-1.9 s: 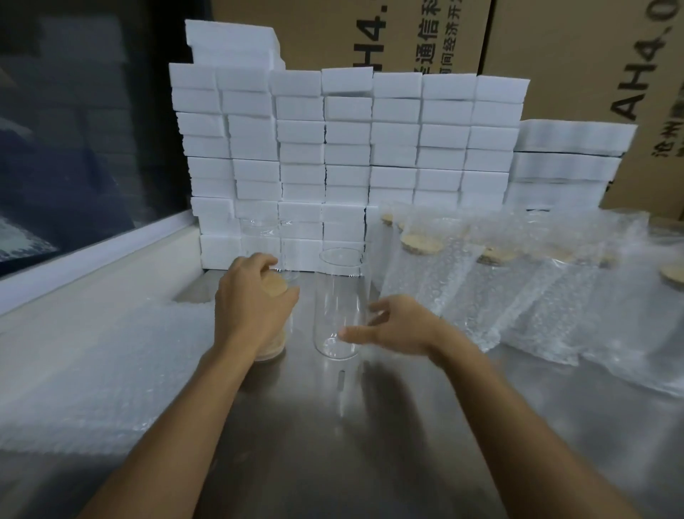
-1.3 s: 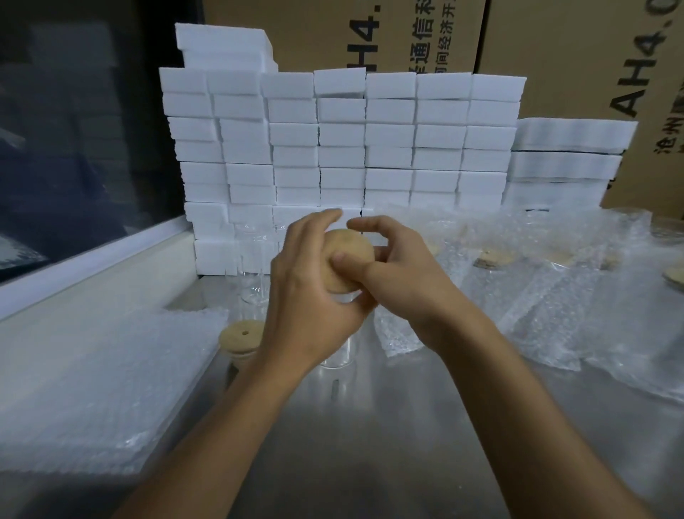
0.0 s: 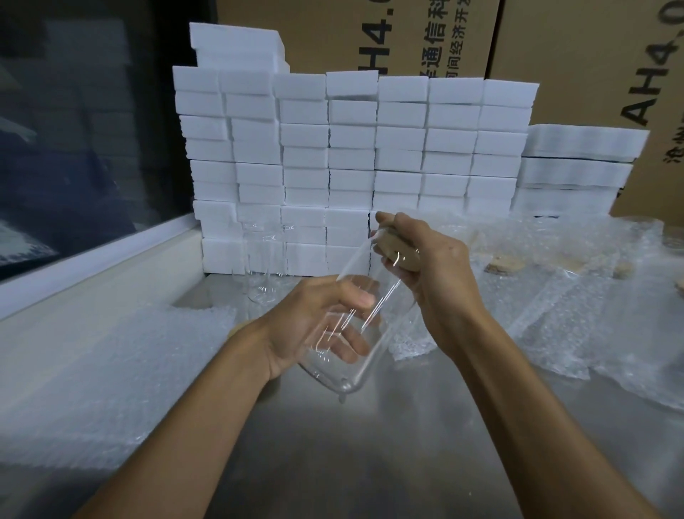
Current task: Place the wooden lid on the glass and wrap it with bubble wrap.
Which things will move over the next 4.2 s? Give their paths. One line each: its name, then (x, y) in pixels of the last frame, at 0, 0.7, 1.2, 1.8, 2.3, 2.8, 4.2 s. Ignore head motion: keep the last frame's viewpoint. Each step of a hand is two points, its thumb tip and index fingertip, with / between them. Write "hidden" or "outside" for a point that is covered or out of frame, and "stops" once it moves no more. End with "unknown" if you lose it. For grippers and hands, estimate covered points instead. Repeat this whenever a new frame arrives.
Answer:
round wooden lid: (399, 248) (398, 254) (365, 271) (360, 280) (384, 274) hidden hidden
clear drinking glass: (358, 319) (366, 329) (354, 334) (356, 341) (380, 336) (377, 351) (377, 351)
bubble wrap bag: (123, 380) (123, 380) (123, 380) (123, 380) (85, 391) (306, 256) (289, 313)
left hand: (374, 307)/(387, 301) (394, 326)/(390, 297) (390, 354)/(358, 285) (214, 323)/(205, 313) (199, 301)/(202, 303) (326, 275)/(330, 277) (304, 249)/(296, 257)
right hand: (391, 216)/(372, 221) (385, 229)/(376, 248) (328, 275)/(350, 251) (318, 309)/(346, 259) (344, 280)/(375, 246) (346, 216)/(332, 262) (340, 252)/(360, 279)

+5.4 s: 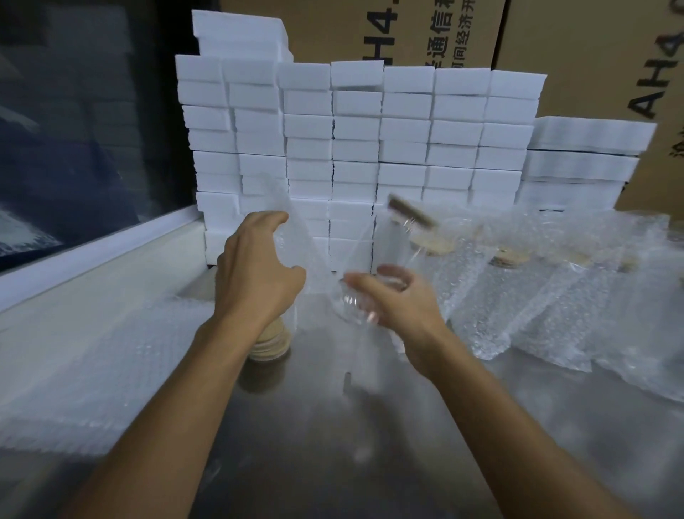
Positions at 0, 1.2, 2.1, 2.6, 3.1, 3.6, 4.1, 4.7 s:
round wooden lid: (411, 212) (400, 180) (365, 217) (349, 268) (350, 273) (340, 279) (348, 271) (396, 281)
clear drinking glass: (379, 268) (365, 237) (346, 262) (339, 304) (343, 312) (354, 326) (364, 324) (391, 331)
bubble wrap bag: (294, 241) (340, 294) (337, 296) (337, 321) (343, 318) (357, 322) (367, 322) (390, 326)
left hand: (295, 264)/(282, 208) (333, 302)/(325, 233) (328, 308)/(313, 248) (345, 303)/(344, 244) (360, 288)/(361, 227) (317, 254)/(352, 228) (344, 252)/(335, 260) (367, 253)/(363, 256)
right hand: (341, 277)/(371, 271) (325, 278)/(357, 223) (371, 239)/(365, 252) (341, 279)/(350, 272) (343, 290)/(379, 263) (365, 249)/(372, 258) (394, 246)/(394, 261) (352, 371)/(387, 315)

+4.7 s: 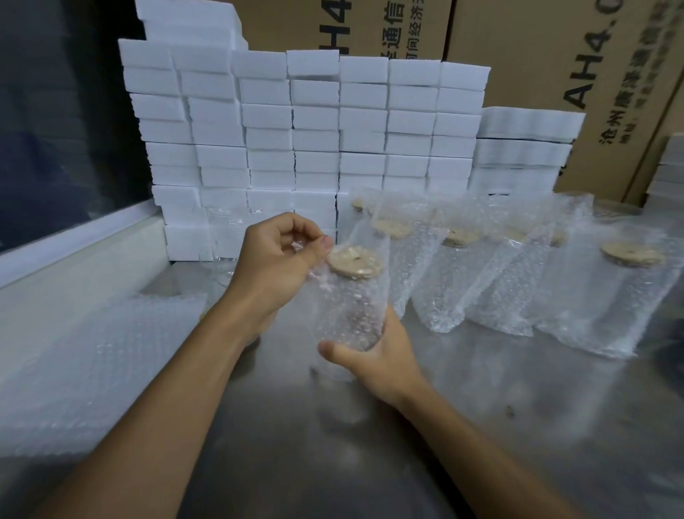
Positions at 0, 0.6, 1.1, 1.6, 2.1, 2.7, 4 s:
round wooden lid: (355, 262) (528, 261) (581, 252) (574, 250) stops
clear drinking glass: (353, 310) (518, 310) (567, 301) (555, 301) stops
bubble wrap bag: (352, 305) (515, 302) (565, 293) (555, 294) stops
round wooden lid: (239, 314) (239, 314) (239, 314) (239, 314) (239, 314) (239, 314) (218, 299)
clear drinking glass: hidden (238, 238) (238, 238) (238, 238) (238, 238) (238, 238) (219, 242)
left hand: (327, 238)/(322, 240) (292, 254)/(286, 263) (285, 276)/(281, 282) (278, 276)/(273, 282) (251, 312)/(252, 308) (252, 318)/(234, 299) (258, 310)/(235, 292)
right hand: (319, 350)/(351, 297) (477, 317)/(542, 311) (532, 309)/(600, 309) (538, 317)/(596, 324) (383, 340)/(397, 360) (261, 279)/(280, 277) (208, 270)/(241, 250)

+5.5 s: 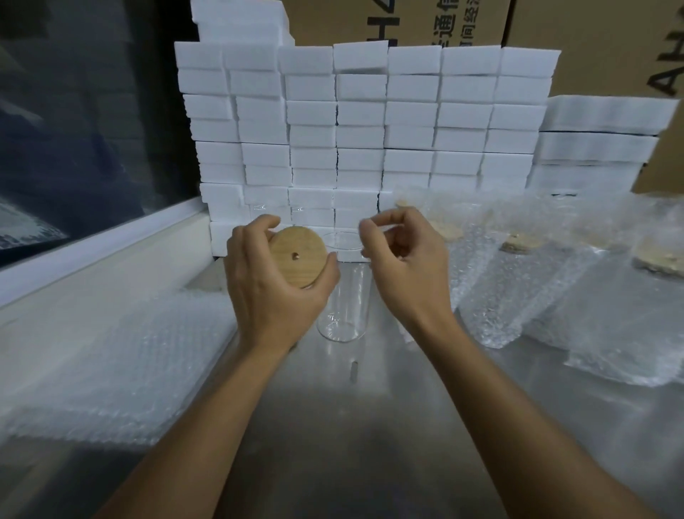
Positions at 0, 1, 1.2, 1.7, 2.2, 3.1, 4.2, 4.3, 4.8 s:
round wooden lid: (296, 257) (397, 241) (399, 242) (395, 244) (395, 244) (373, 253) (378, 239) stops
clear drinking glass: (344, 296) (352, 293) (354, 280) (360, 313) (363, 312) (364, 314) (371, 293) (373, 312) (373, 312)
bubble wrap bag: (134, 364) (134, 364) (134, 364) (134, 364) (134, 364) (134, 364) (125, 361) (125, 360) (267, 258)
left hand: (335, 255)/(277, 220) (378, 321)/(333, 287) (372, 319)/(335, 254) (368, 311)/(391, 309) (386, 314)/(391, 299) (392, 342)/(369, 284) (218, 324)/(202, 321) (217, 323)/(200, 320) (265, 256)/(274, 257)
right hand: (363, 221)/(368, 224) (371, 231)/(388, 227) (370, 227)/(382, 217) (380, 219)/(362, 224) (377, 226)/(364, 226) (336, 266)/(362, 224) (350, 293)/(373, 308) (356, 299)/(388, 321) (337, 248)/(331, 284)

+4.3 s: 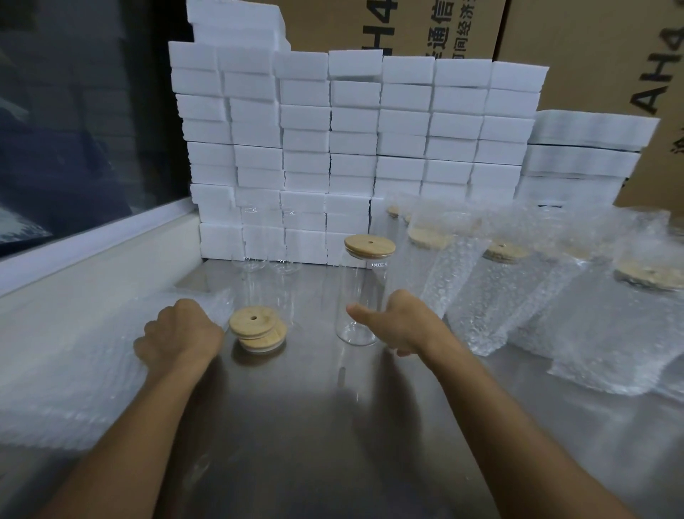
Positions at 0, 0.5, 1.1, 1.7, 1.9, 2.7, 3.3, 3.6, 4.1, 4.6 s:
round wooden lid: (370, 246) (370, 246) (370, 246) (370, 246) (370, 246) (370, 246) (370, 246) (370, 246) (461, 163) (435, 153)
clear drinking glass: (362, 297) (362, 297) (362, 297) (362, 297) (362, 297) (362, 297) (362, 297) (362, 297) (396, 206) (376, 212)
bubble wrap bag: (107, 364) (257, 262) (325, 257) (315, 283) (312, 272) (328, 257) (274, 231) (306, 255) (323, 267) (335, 282)
left hand: (204, 326)/(187, 323) (254, 259)/(263, 261) (345, 245)/(329, 252) (337, 273)/(323, 258) (330, 255)/(325, 249) (371, 255)/(326, 211) (215, 209)/(243, 209) (257, 249)/(277, 221) (295, 278)/(311, 221) (321, 280)/(327, 221)
right hand: (346, 305)/(377, 327) (327, 253)/(320, 289) (328, 257)/(329, 285) (340, 249)/(331, 269) (332, 250)/(328, 266) (324, 259)/(337, 254) (367, 225)/(385, 220) (338, 306)/(387, 265) (388, 196)/(365, 213) (344, 214)/(354, 216)

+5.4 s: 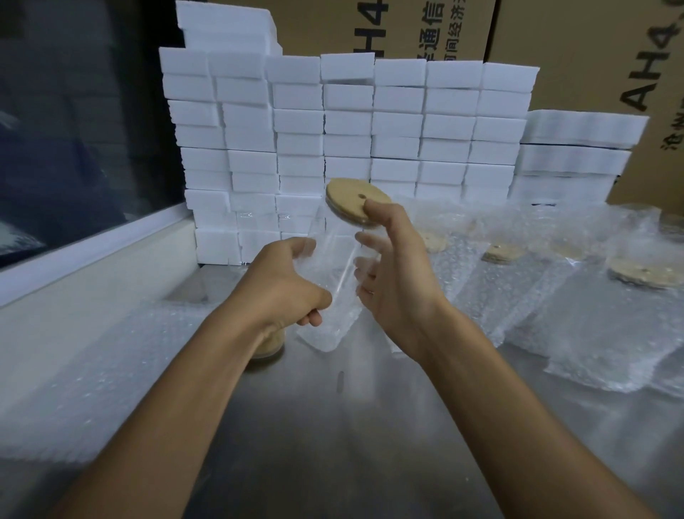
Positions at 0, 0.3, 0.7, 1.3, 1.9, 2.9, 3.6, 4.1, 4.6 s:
round wooden lid: (358, 200) (343, 231) (342, 253) (337, 283) (328, 268) (356, 266) (543, 274) (559, 270) (561, 272)
clear drinking glass: (340, 257) (331, 284) (331, 301) (321, 318) (315, 317) (354, 319) (530, 329) (545, 323) (549, 326)
bubble wrap bag: (331, 294) (327, 300) (326, 314) (321, 307) (315, 312) (357, 311) (532, 313) (548, 307) (552, 310)
left hand: (319, 292)/(309, 237) (322, 291)/(316, 236) (329, 293)/(338, 237) (327, 259)/(318, 206) (317, 236)/(320, 227) (379, 321)/(346, 271) (301, 342)/(277, 312) (283, 349)/(265, 317) (284, 344)/(266, 322)
right hand: (356, 212)/(332, 216) (342, 232)/(336, 252) (343, 255)/(346, 265) (342, 248)/(358, 233) (301, 291)/(326, 250) (321, 353)/(359, 295) (485, 335)/(553, 322) (511, 334)/(583, 327) (519, 335)/(585, 346)

